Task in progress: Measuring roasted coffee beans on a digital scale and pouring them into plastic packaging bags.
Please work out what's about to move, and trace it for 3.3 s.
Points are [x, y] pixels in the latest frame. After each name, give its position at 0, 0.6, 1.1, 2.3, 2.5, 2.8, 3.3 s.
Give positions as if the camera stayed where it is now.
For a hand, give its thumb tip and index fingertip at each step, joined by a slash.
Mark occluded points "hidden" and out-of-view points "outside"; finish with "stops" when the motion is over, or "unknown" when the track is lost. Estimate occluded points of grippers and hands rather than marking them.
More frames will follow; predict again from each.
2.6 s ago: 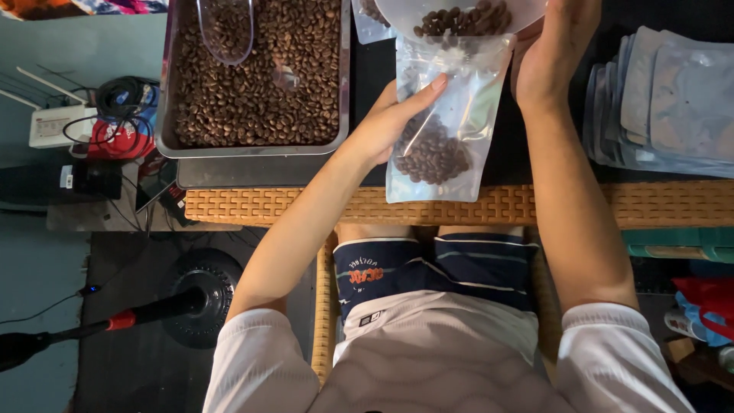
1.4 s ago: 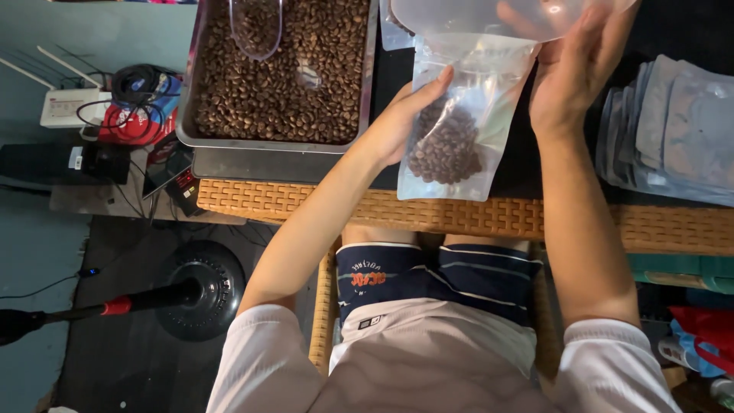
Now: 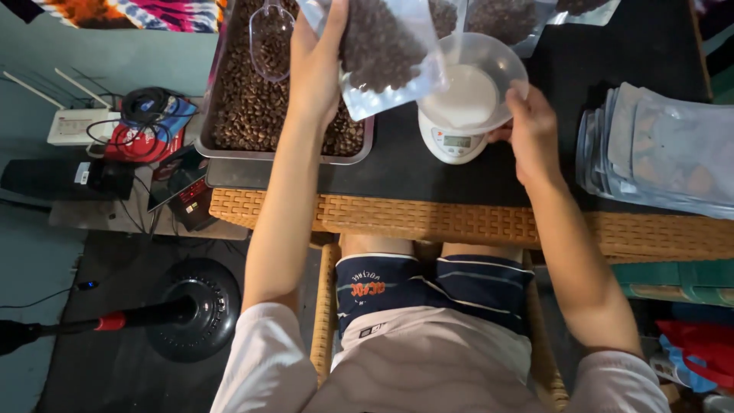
clear plastic pouch of coffee beans: [376, 40] [452, 10] [491, 28] [494, 30] [496, 31] [500, 32] [503, 30]
left hand: [341, 4]/outside outside [481, 55]/[474, 36] [471, 48]/[473, 33] [476, 48]/[474, 37] [469, 42]/[475, 38] [453, 25]/[478, 30]
right hand: [514, 90]/[506, 80] [533, 76]/[536, 66] [531, 32]/[499, 18] [537, 38]/[497, 14] [532, 46]/[499, 14] [526, 48]/[499, 20] [551, 38]/[513, 7]

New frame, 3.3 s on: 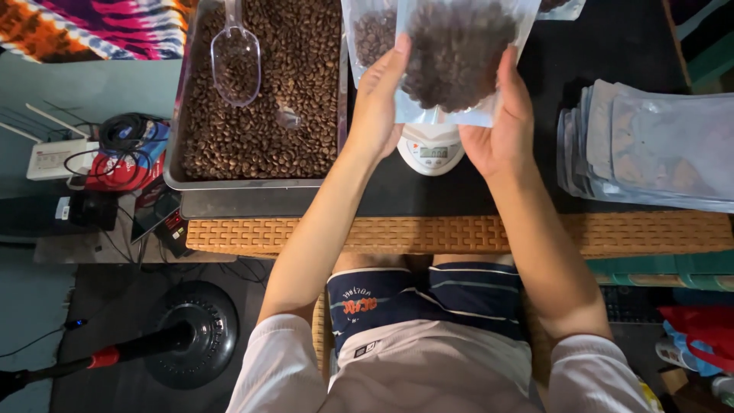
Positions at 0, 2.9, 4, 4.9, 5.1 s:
clear plastic scoop: [235, 61] [235, 61] [244, 64] [263, 152] [246, 131]
left hand: [410, 45]/[437, 47] outside [226, 78]/[228, 84] [220, 168]/[233, 154] [199, 129]/[214, 142]
right hand: [510, 53]/[469, 22] outside [385, 204]/[375, 200] [287, 96]/[276, 85] [324, 116]/[306, 77]

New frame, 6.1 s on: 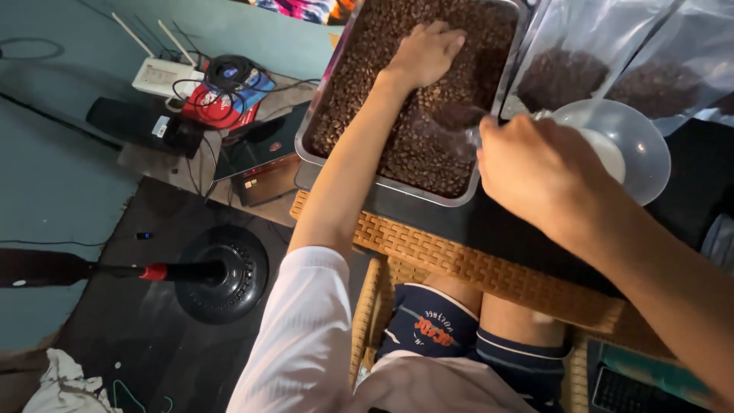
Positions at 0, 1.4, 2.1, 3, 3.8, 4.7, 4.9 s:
clear plastic scoop: [452, 128] [441, 82] [510, 55] outside outside outside outside
left hand: [459, 39]/[465, 30] [411, 1]/outside [484, 64]/outside outside outside outside [678, 101]/[684, 40]
right hand: [485, 153]/[505, 153] [464, 142]/[473, 107] [578, 113]/[639, 51] [624, 120]/[575, 120] [631, 137]/[592, 147] outside outside

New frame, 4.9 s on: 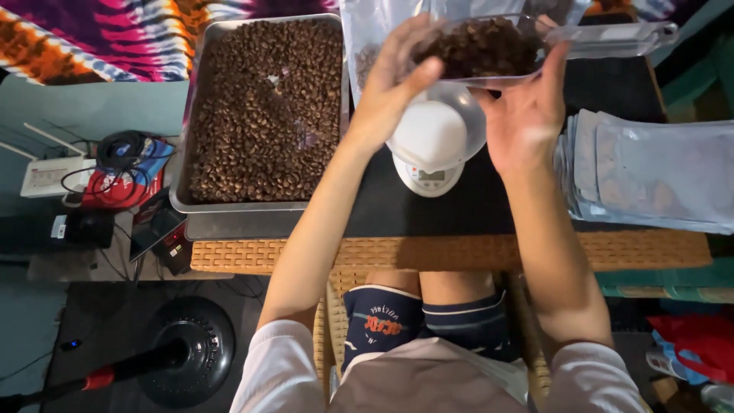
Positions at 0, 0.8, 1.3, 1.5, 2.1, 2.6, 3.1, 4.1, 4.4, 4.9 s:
clear plastic scoop: [487, 49] [506, 72] [508, 74] [506, 74] [508, 77] [504, 82] [506, 79] [511, 78] stops
left hand: [436, 65]/[427, 16] [400, 86]/[395, 92] [402, 87]/[393, 96] [398, 87]/[392, 90] [404, 89]/[397, 94] stops
right hand: [566, 58]/[525, 18] [575, 68]/[536, 42] [575, 67]/[533, 47] [576, 66]/[532, 49] [574, 69]/[533, 50] [566, 75]/[529, 52] [569, 76]/[534, 44] [575, 74]/[541, 44] [583, 78]/[554, 40] [579, 78]/[548, 43]

